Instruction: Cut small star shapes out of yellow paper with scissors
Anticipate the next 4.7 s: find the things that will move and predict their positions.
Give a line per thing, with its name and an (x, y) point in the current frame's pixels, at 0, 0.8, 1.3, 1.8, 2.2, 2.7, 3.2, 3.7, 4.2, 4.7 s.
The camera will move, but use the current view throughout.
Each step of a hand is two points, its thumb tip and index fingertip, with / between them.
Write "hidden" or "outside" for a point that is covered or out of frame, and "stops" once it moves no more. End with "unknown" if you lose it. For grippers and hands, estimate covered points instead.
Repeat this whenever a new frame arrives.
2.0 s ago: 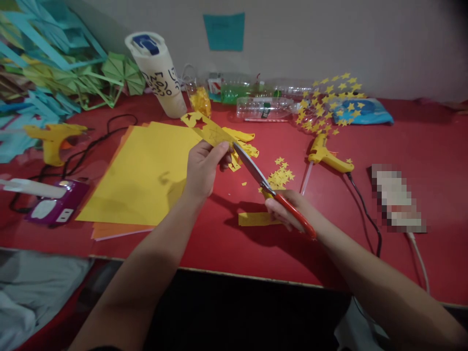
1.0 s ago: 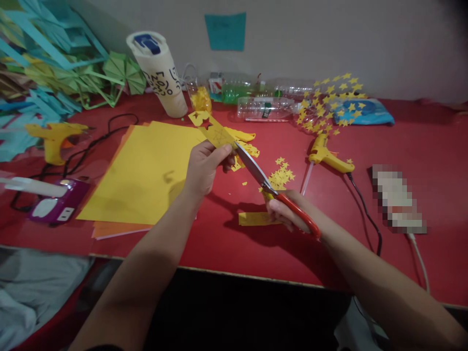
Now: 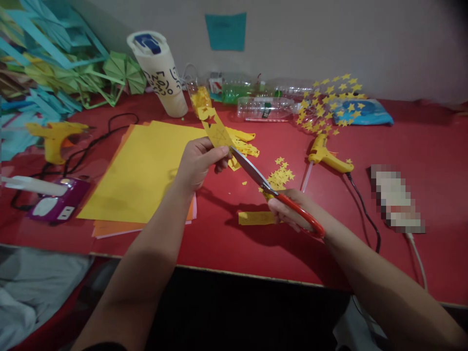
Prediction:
yellow paper strip with star cutouts: (217, 133) (216, 134) (225, 147) (225, 148) (224, 148) (224, 147) (220, 135) (230, 127) (239, 126) (242, 128)
left hand: (226, 149)/(228, 155) (226, 150)/(227, 156) (234, 151)/(234, 163) (236, 152)/(236, 163) (236, 151)/(236, 164) (234, 154)/(234, 162) (229, 148)/(229, 157) (231, 147)/(231, 153) (227, 147)/(222, 155) (231, 149)/(226, 156)

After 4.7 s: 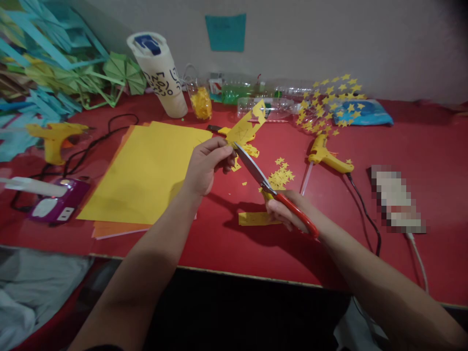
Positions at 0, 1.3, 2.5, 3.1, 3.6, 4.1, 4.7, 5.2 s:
yellow paper strip with star cutouts: (242, 129) (243, 134) (233, 131) (233, 129) (232, 130) (235, 127) (243, 130) (247, 145)

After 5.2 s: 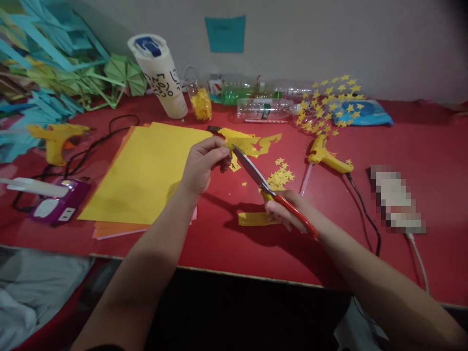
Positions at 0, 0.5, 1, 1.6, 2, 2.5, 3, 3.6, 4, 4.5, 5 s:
left hand: (228, 150)/(224, 154) (228, 153)/(226, 157) (227, 157)/(224, 161) (226, 156)/(222, 161) (225, 157)/(223, 162) (224, 152)/(221, 159) (231, 155)/(227, 162) (235, 154)/(226, 165) (234, 155)/(228, 166) stops

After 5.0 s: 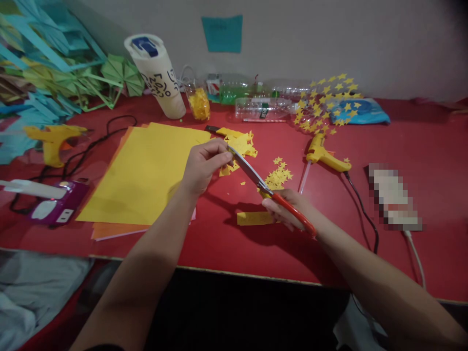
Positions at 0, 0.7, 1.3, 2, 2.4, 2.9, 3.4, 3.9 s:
red-handled scissors: (266, 188) (291, 170) (295, 168) (284, 175) (288, 170) (298, 166) (272, 184) (270, 184)
yellow paper strip with star cutouts: (239, 144) (268, 184) (253, 176) (265, 196) (268, 194) (267, 175) (229, 144) (231, 144)
left hand: (232, 155)/(228, 165) (270, 190)/(268, 198) (256, 174)/(242, 181) (258, 189)/(244, 189) (260, 178)/(256, 178) (263, 176)/(253, 186) (224, 143)/(216, 155) (227, 146)/(221, 159)
right hand: (252, 203)/(273, 212) (266, 189)/(272, 190) (277, 173)/(285, 179) (267, 194)/(272, 195) (270, 191)/(278, 194) (274, 179)/(281, 190) (259, 198)/(277, 206) (258, 202)/(276, 209)

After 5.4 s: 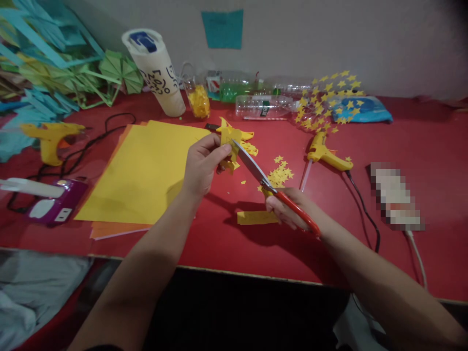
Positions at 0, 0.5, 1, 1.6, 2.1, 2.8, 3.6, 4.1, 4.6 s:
yellow paper strip with star cutouts: (230, 142) (229, 143) (228, 143) (229, 143) (235, 148) (238, 150) (238, 151) (228, 142) (228, 137)
left hand: (231, 147)/(223, 156) (229, 147)/(222, 156) (226, 146)/(220, 157) (226, 146)/(217, 157) (234, 147)/(231, 154) (240, 148)/(237, 158) (235, 149)/(235, 154) (225, 141)/(220, 150) (226, 137)/(220, 144)

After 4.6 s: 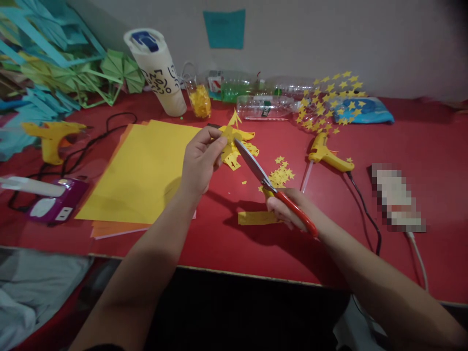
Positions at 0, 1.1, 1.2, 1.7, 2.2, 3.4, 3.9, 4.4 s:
yellow paper strip with star cutouts: (230, 137) (225, 144) stops
left hand: (227, 137)/(221, 144) (224, 149)/(215, 151) (224, 149)/(215, 151) (223, 151)/(219, 153) stops

